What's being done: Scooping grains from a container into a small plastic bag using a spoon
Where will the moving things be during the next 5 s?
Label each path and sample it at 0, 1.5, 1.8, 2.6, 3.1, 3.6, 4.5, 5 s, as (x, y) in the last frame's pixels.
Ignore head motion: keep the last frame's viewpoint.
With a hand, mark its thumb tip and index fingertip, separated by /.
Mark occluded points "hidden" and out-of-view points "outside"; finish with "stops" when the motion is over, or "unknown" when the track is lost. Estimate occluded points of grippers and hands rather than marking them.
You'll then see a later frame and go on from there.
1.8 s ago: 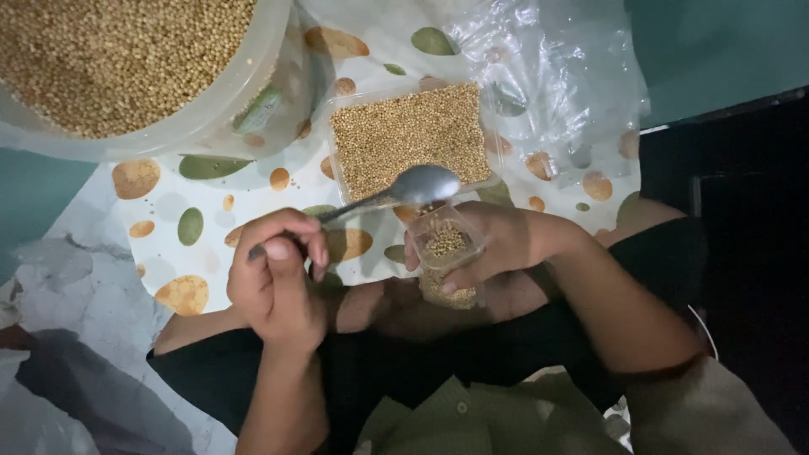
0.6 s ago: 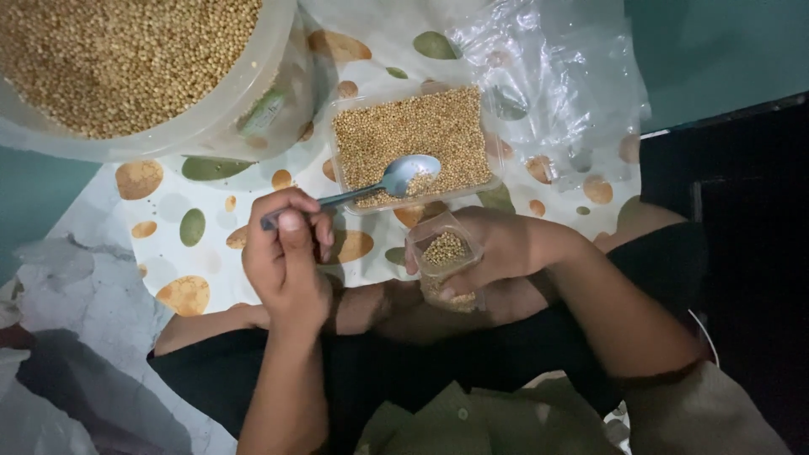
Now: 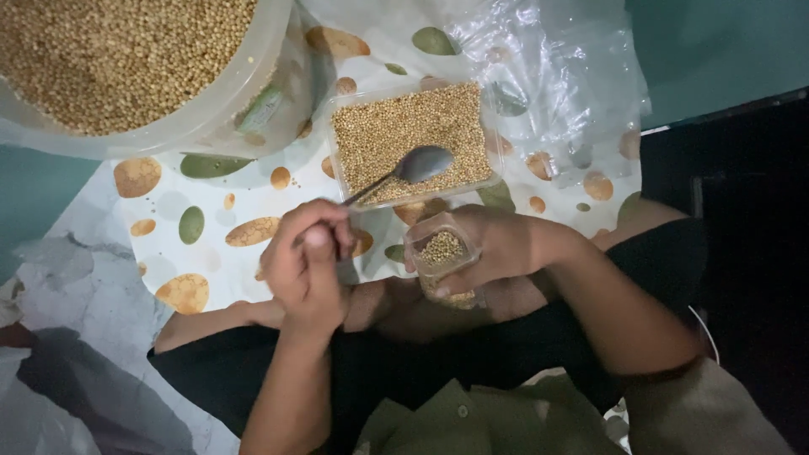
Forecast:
metal spoon: (379, 182) (393, 186) (422, 180) (398, 187) (398, 221) (416, 173) (390, 198) (396, 232)
small clear plastic bag of grains: (444, 259) (445, 263) (447, 260) (468, 252) (465, 259) (459, 256) (460, 259) (462, 263)
left hand: (310, 231)/(346, 218) (318, 243)/(353, 219) (368, 219)/(396, 195) (315, 224)/(346, 213) (312, 271)/(342, 251) (361, 208)/(390, 193) (312, 227)/(344, 216) (301, 262)/(346, 251)
right hand: (434, 305)/(400, 246) (453, 300)/(413, 241) (444, 302)/(405, 245) (460, 298)/(423, 229) (454, 281)/(423, 251) (456, 298)/(421, 234) (457, 301)/(416, 240) (458, 290)/(415, 235)

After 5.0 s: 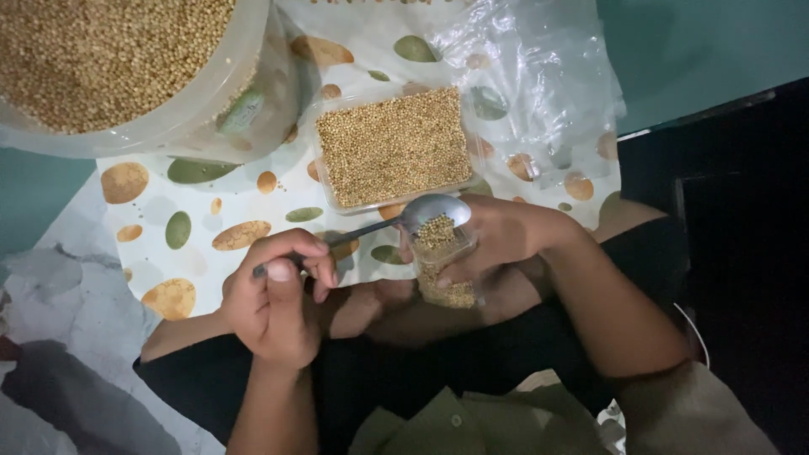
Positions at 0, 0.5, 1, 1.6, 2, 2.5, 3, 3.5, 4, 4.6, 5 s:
metal spoon: (374, 227) (353, 207) (361, 191) (389, 168) (410, 167) (405, 153) (393, 166) (421, 191) (376, 154) (385, 164) (375, 167)
small clear plastic bag of grains: (444, 260) (447, 262) (482, 259) (507, 313) (486, 276) (486, 248) (480, 257) (486, 259) (482, 245) (478, 250) (476, 251)
left hand: (279, 257)/(326, 248) (241, 248)/(288, 231) (267, 223)/(296, 212) (336, 208)/(357, 188) (365, 188)/(390, 176) (342, 119)/(373, 133) (302, 140)/(339, 146) (327, 185)/(368, 190) (308, 150)/(343, 151) (327, 155)/(358, 157) (292, 159)/(327, 157)
right hand: (440, 287)/(397, 234) (442, 310)/(407, 255) (465, 298)/(435, 234) (488, 337)/(451, 297) (499, 318)/(446, 275) (491, 290)/(448, 254) (477, 287)/(434, 248) (487, 271)/(448, 244) (483, 276)/(436, 235) (478, 290)/(429, 251) (477, 286)/(430, 243)

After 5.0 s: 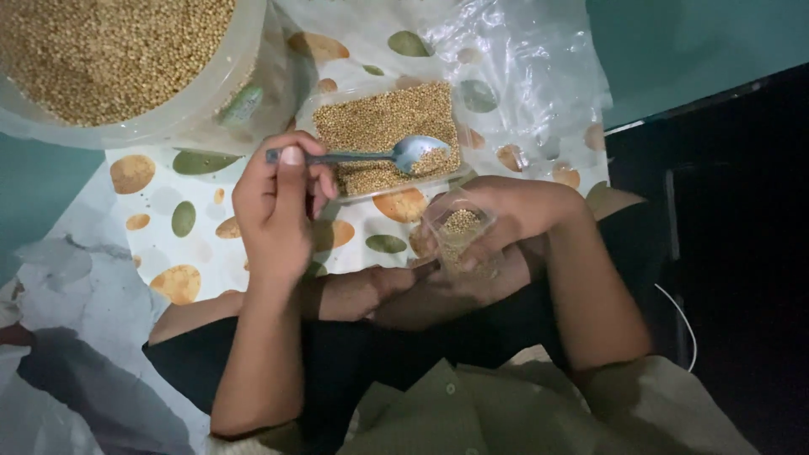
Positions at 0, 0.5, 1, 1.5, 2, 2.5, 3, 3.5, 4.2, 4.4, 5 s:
metal spoon: (368, 157) (394, 189) (382, 147) (396, 161) (383, 160) (396, 196) (388, 150) (400, 161) (389, 167) (394, 186) (386, 179)
left hand: (290, 149)/(323, 148) (311, 195)/(350, 196) (327, 162)/(357, 154) (343, 165)/(370, 162) (311, 160)/(344, 159) (316, 205)/(354, 204) (334, 169)/(363, 158) (347, 167)/(376, 163) (312, 172)/(343, 168) (309, 191)/(342, 188) (287, 217)/(325, 201)
right hand: (464, 269)/(421, 229) (462, 259)/(426, 232) (462, 268)/(424, 236) (464, 263)/(425, 232) (466, 260)/(426, 227) (463, 260)/(424, 226) (465, 261)/(433, 228) (465, 264)/(428, 219) (467, 264)/(428, 225) (467, 262)/(429, 225) (474, 265)/(441, 240)

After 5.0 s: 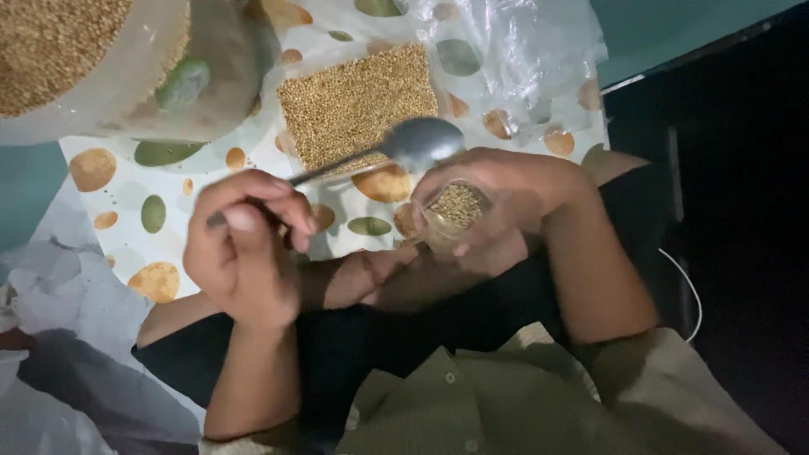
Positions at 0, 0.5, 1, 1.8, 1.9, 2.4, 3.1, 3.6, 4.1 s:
metal spoon: (348, 159) (329, 118) (328, 115) (350, 132) (350, 133) (342, 134) (376, 198) (332, 136) (370, 115)
small clear plastic bag of grains: (456, 215) (530, 237) (472, 203) (461, 234) (464, 233) (466, 222) (468, 217) (460, 233) (459, 256)
left hand: (235, 209)/(283, 188) (254, 164)/(284, 146) (268, 148)/(297, 133) (294, 145)/(326, 139) (288, 140)/(319, 137) (255, 151)/(292, 147) (246, 250)/(294, 234) (236, 200)/(273, 182) (315, 139)/(349, 134)
right hand: (454, 248)/(418, 223) (521, 288)/(502, 206) (437, 251)/(402, 189) (441, 273)/(384, 204) (439, 270)/(385, 204) (448, 267)/(393, 196) (455, 245)/(419, 197) (448, 241)/(399, 223) (454, 279)/(393, 221)

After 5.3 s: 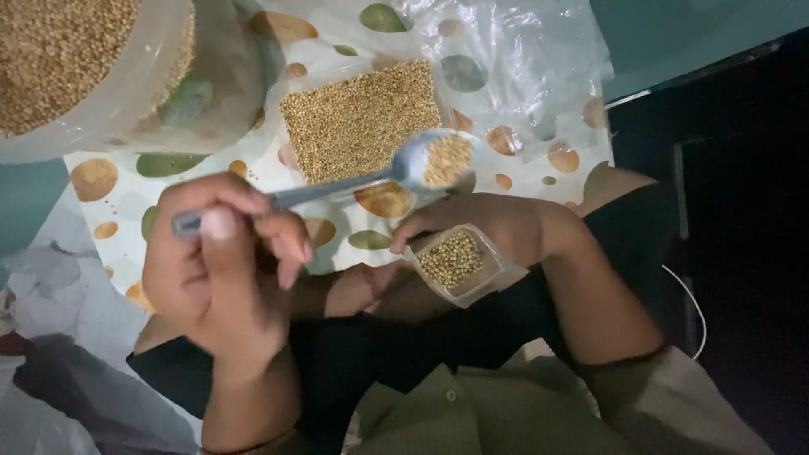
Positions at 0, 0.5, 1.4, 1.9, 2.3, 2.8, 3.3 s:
metal spoon: (341, 185) (368, 243) (374, 143) (365, 147) (338, 158) (346, 237) (358, 233)
left hand: (216, 212)/(253, 213) (226, 304)/(279, 280) (321, 151)/(352, 150) (290, 139)/(321, 142) (243, 161)/(274, 170) (207, 278)/(255, 271) (199, 317)/(257, 293)
right hand: (455, 295)/(394, 252) (484, 254)/(419, 240) (466, 309)/(394, 246) (456, 308)/(390, 239) (443, 297)/(391, 257) (441, 286)/(389, 249) (434, 292)/(391, 253)

